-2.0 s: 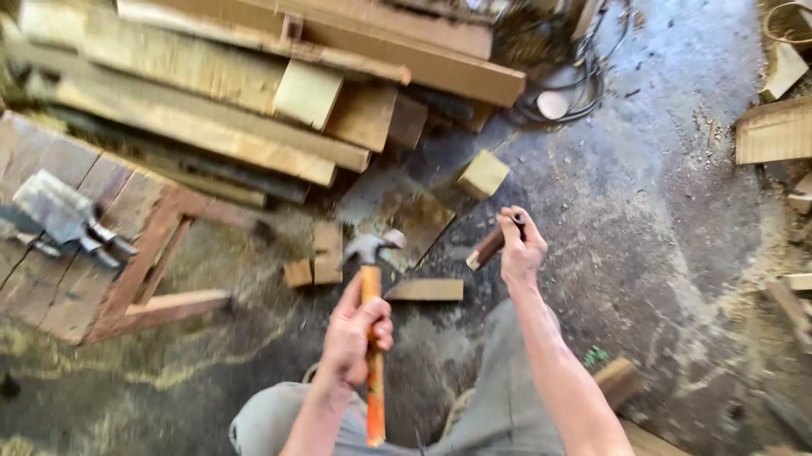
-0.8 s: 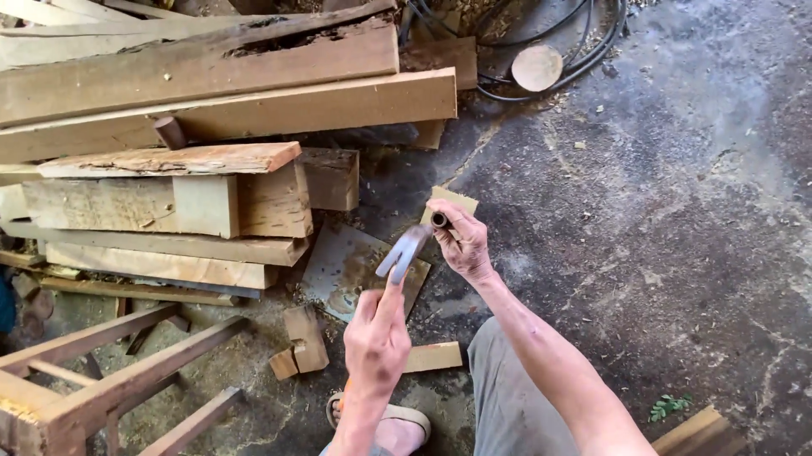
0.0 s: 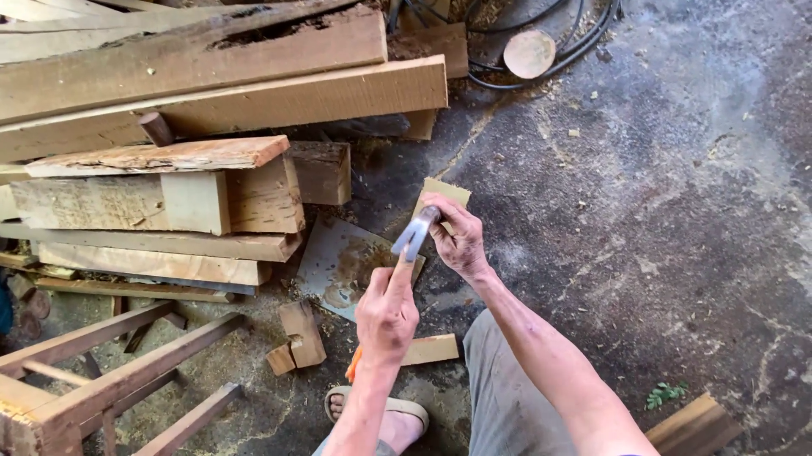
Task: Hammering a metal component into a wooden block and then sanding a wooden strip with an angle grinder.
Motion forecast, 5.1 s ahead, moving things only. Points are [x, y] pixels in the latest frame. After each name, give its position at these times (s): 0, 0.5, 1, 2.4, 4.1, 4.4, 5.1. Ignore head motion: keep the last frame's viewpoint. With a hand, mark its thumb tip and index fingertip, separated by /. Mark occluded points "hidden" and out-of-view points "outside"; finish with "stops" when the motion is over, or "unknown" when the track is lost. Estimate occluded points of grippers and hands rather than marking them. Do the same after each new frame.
claw hammer with orange handle: [393, 289] [395, 290] [384, 289] [393, 287] [347, 390] [353, 339] [389, 295]
left hand: [401, 278]/[412, 251] [402, 278]/[415, 253] [398, 289]/[393, 272] [398, 282]/[408, 249] [371, 356]/[375, 350] [391, 360]/[375, 341] [393, 312]/[396, 284]

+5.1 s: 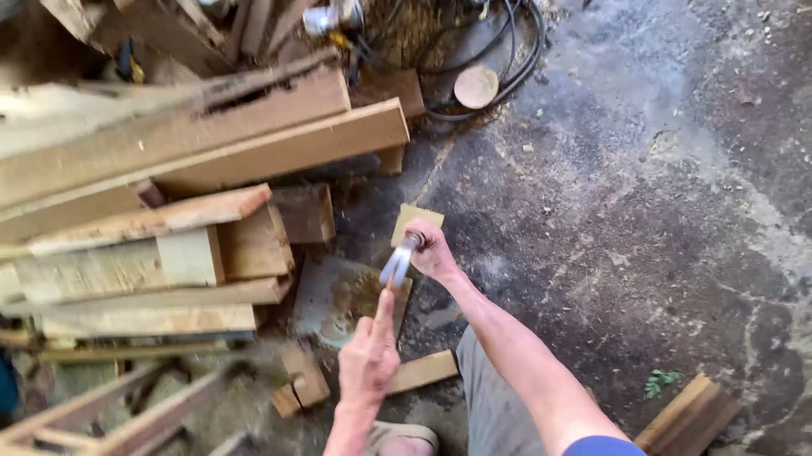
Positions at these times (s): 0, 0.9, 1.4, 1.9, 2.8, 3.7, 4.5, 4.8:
claw hammer with orange handle: [382, 314] [384, 314] [370, 314] [378, 309] [344, 342] [349, 315] [342, 396] [356, 387]
dark wooden handle with metal ferrule: [415, 242] [411, 243] [418, 243] [419, 237] [415, 236] [409, 237] [413, 295] [414, 245]
left hand: [389, 331]/[386, 302] [393, 334]/[384, 302] [381, 331]/[367, 303] [387, 332]/[377, 307] [359, 346]/[364, 330] [364, 332]/[341, 312] [350, 415]/[352, 396] [372, 403]/[356, 381]
right hand: [410, 243]/[407, 239] [406, 245]/[408, 252] [401, 242]/[411, 246] [403, 237]/[403, 236] [402, 235]/[405, 235] [398, 237]/[402, 238] [385, 298]/[396, 289] [394, 244]/[394, 245]

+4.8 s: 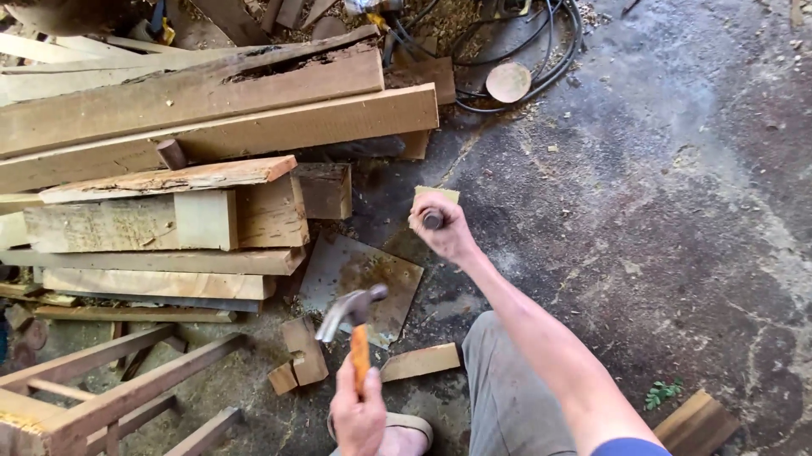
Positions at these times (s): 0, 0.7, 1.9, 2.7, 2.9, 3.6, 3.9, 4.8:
claw hammer with orange handle: [359, 357] [395, 277] [378, 274] [316, 444] outside outside outside hidden
dark wooden handle with metal ferrule: [433, 220] [441, 204] [429, 218] [355, 380] outside hidden hidden hidden
left hand: [373, 375]/[359, 352] [405, 288]/[394, 270] [379, 286]/[372, 262] [329, 422]/[327, 424] [316, 447]/[318, 437] outside outside outside
right hand: [412, 218]/[413, 219] [433, 217]/[426, 210] [415, 218]/[417, 217] [365, 349]/[362, 290] outside/[280, 390] outside unknown

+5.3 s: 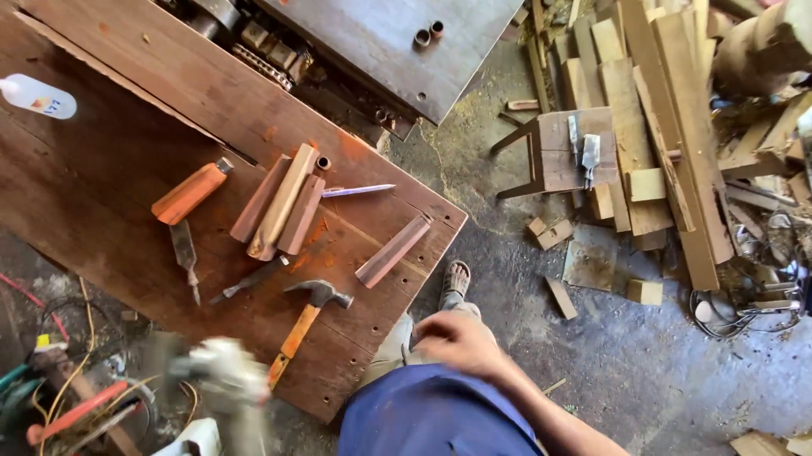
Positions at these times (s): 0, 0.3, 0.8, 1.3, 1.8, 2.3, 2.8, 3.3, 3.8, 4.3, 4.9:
dark wooden handle with metal ferrule: [393, 251] [393, 251] [393, 251] [396, 240] [389, 231] stops
angle grinder with sanding disc: [232, 393] [472, 278] [618, 254] [565, 249] [443, 237] [436, 240] [455, 225] [444, 233] [463, 209] [427, 244] [451, 226]
left hand: [269, 396]/[251, 383] [471, 370]/[452, 316] [521, 294]/[486, 254] [395, 278]/[364, 237] [381, 261]/[365, 243] stops
right hand: [424, 346]/[415, 338] [482, 315]/[467, 307] [593, 252]/[600, 235] [544, 279]/[547, 260] [458, 293]/[471, 271] [448, 301]/[471, 276] [458, 291]/[482, 267] [452, 295]/[476, 270] [461, 269]/[483, 252] [438, 304]/[461, 278] [449, 285]/[473, 266]

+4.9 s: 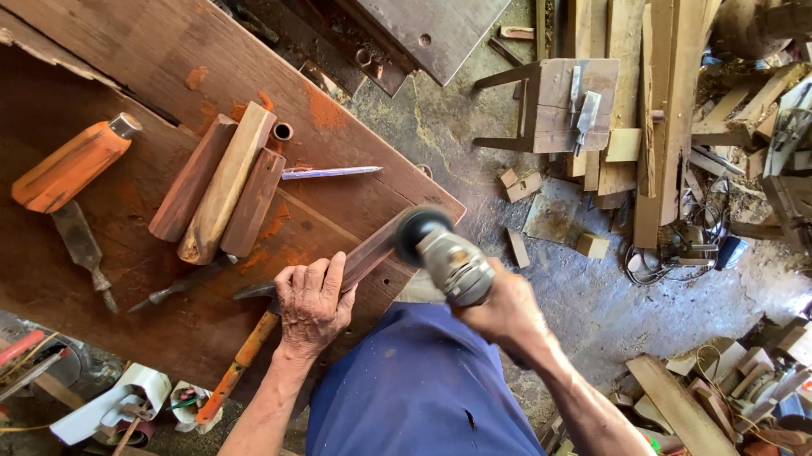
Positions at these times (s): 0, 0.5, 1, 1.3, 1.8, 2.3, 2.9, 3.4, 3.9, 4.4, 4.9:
angle grinder with sanding disc: [461, 272] [532, 253] [424, 293] [454, 267] [429, 289] [443, 276] [535, 247] [413, 288] [436, 273] [444, 267] [427, 278]
left hand: [356, 281]/[342, 254] [355, 283]/[338, 254] [355, 279]/[333, 251] stops
right hand: [441, 312]/[467, 284] [486, 289]/[506, 275] [422, 327]/[440, 288] [437, 307]/[465, 277] [425, 324]/[454, 290] [438, 316]/[462, 281] [492, 284]/[508, 268] [416, 322]/[436, 285] [427, 314]/[455, 280] [432, 308]/[461, 276] [426, 314]/[454, 282]

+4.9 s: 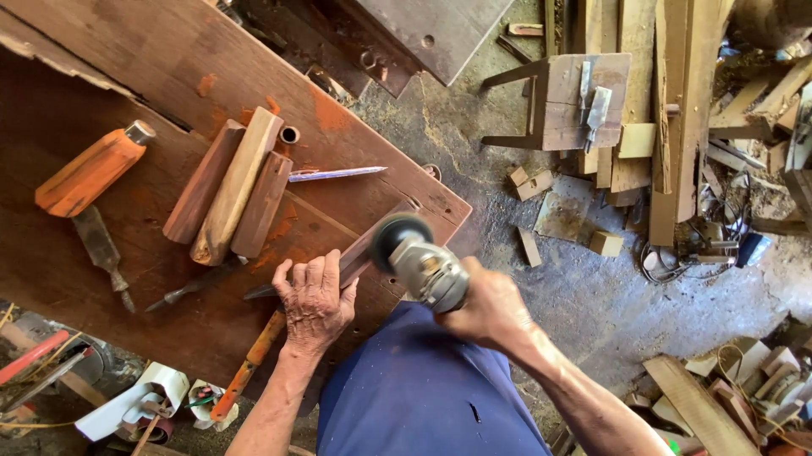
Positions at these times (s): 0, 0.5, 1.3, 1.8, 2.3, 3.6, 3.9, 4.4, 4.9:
angle grinder with sanding disc: [433, 277] [527, 252] [423, 284] [465, 248] [429, 286] [422, 281] [450, 249] [434, 273] [526, 243]
right hand: [432, 313]/[459, 281] [491, 290]/[511, 267] [421, 318]/[452, 282] [434, 294]/[465, 266] [432, 321]/[459, 286] [422, 317]/[444, 283] [437, 291]/[466, 260] [431, 306]/[455, 277] [487, 281]/[504, 265]

